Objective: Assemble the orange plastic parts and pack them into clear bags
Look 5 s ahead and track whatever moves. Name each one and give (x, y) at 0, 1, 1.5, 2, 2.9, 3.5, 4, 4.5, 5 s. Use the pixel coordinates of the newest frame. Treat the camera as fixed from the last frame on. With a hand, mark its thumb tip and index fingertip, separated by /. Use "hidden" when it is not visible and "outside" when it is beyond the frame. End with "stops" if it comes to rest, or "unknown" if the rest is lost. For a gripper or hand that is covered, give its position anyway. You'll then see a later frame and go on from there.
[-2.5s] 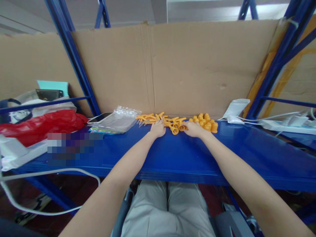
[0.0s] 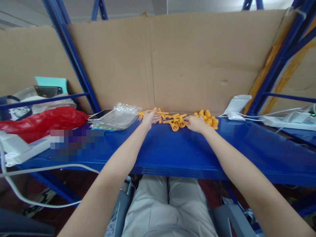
orange plastic handle with spring: (154, 112) (154, 120) (166, 114) (166, 115) (166, 115) (158, 112) (163, 112) (170, 116) (165, 118)
orange flared plastic tube: hidden (191, 126) (188, 121) (186, 120) stops
left hand: (158, 109)/(156, 111) (153, 123)/(154, 121) (168, 118)/(167, 116) (167, 119)/(166, 116) (168, 118)/(168, 115) (161, 115)/(160, 114) (165, 116)/(166, 116) (168, 119)/(170, 117) (164, 121)/(167, 118)

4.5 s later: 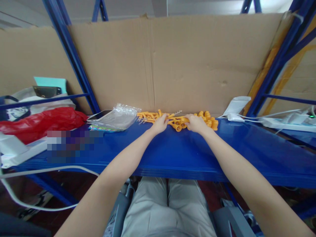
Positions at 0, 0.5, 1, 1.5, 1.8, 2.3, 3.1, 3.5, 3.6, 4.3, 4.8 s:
orange flared plastic tube: (185, 120) (185, 120) (183, 121) (182, 121) (181, 120) stops
right hand: (186, 122)/(183, 118) (186, 122)/(183, 118) (184, 123)/(179, 119) (181, 123)/(177, 118) (181, 123)/(177, 115) (182, 118)/(181, 115) (179, 118)/(181, 121) (182, 110)/(185, 126) (182, 111)/(184, 126) (181, 115)/(180, 125) (183, 112)/(184, 125)

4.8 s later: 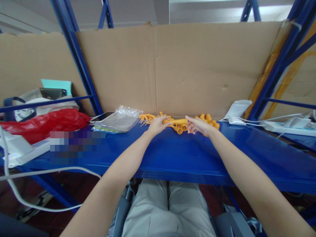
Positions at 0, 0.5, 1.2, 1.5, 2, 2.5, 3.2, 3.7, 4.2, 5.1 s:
right hand: (185, 115)/(185, 127) (184, 116)/(184, 122) (184, 114)/(183, 123) (181, 118)/(184, 123) (181, 117)/(181, 123) (183, 113)/(182, 125) (183, 113)/(183, 124) (180, 118)/(181, 121) (181, 115)/(184, 127) (181, 116)/(184, 128)

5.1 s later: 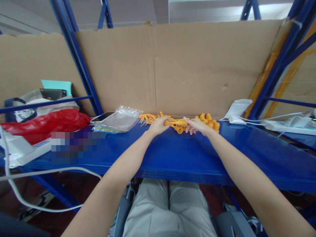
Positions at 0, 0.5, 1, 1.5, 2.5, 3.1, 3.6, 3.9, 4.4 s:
left hand: (169, 125)/(170, 121) (169, 124)/(169, 121) (169, 124)/(169, 121) (168, 123)/(169, 116) (180, 135)/(181, 129) (178, 131)/(178, 123) (179, 131)/(179, 125) (178, 130)/(179, 126) (177, 129)/(176, 123)
right hand: (182, 116)/(184, 127) (183, 120)/(182, 121) (181, 121)/(181, 122) (180, 123)/(181, 126) (187, 127)/(185, 123) (187, 127)/(180, 117) (183, 128)/(178, 117) (182, 126)/(179, 118) (182, 126)/(181, 124)

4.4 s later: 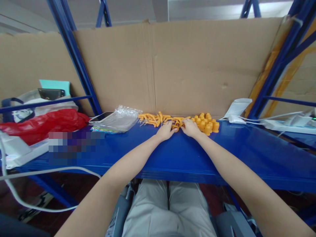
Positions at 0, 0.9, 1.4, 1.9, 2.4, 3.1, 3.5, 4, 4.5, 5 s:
left hand: (176, 129)/(175, 122) (144, 116)/(142, 111) (133, 127)/(129, 124) (132, 125)/(127, 124) (131, 125)/(126, 123) (129, 127)/(127, 124) (128, 126)/(127, 124) (129, 127)/(127, 124) (133, 126)/(128, 125) (129, 127)/(128, 124)

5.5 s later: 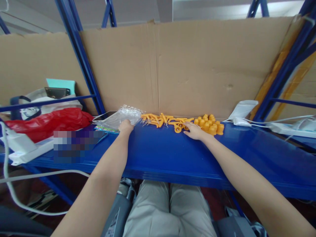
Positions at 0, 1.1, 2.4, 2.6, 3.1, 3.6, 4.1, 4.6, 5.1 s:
orange plastic handle with spring: hidden hidden hidden hidden (173, 119) (171, 121) (171, 129) (171, 127) (169, 132)
orange flared plastic tube: hidden hidden hidden hidden (182, 120) (182, 119) (180, 125) (180, 124) (178, 132)
clear bag with colorful header: (125, 117) (128, 96) (155, 123) (154, 124) (150, 125) (151, 125) (151, 126) (160, 121) (158, 125)
left hand: (134, 126)/(131, 123) (128, 108)/(130, 105) (156, 128)/(160, 123) (163, 125)/(168, 122) (164, 132)/(167, 133) (163, 132)/(167, 134) (166, 130)/(168, 132) (168, 128)/(172, 131) (167, 126)/(173, 123)
right hand: (184, 131)/(182, 123) (184, 131)/(180, 121) (181, 130)/(181, 127) (180, 131)/(179, 127) (185, 122)/(183, 119) (181, 120)/(181, 118) (177, 125)/(176, 121) (176, 125)/(177, 122) (177, 136)/(173, 134)

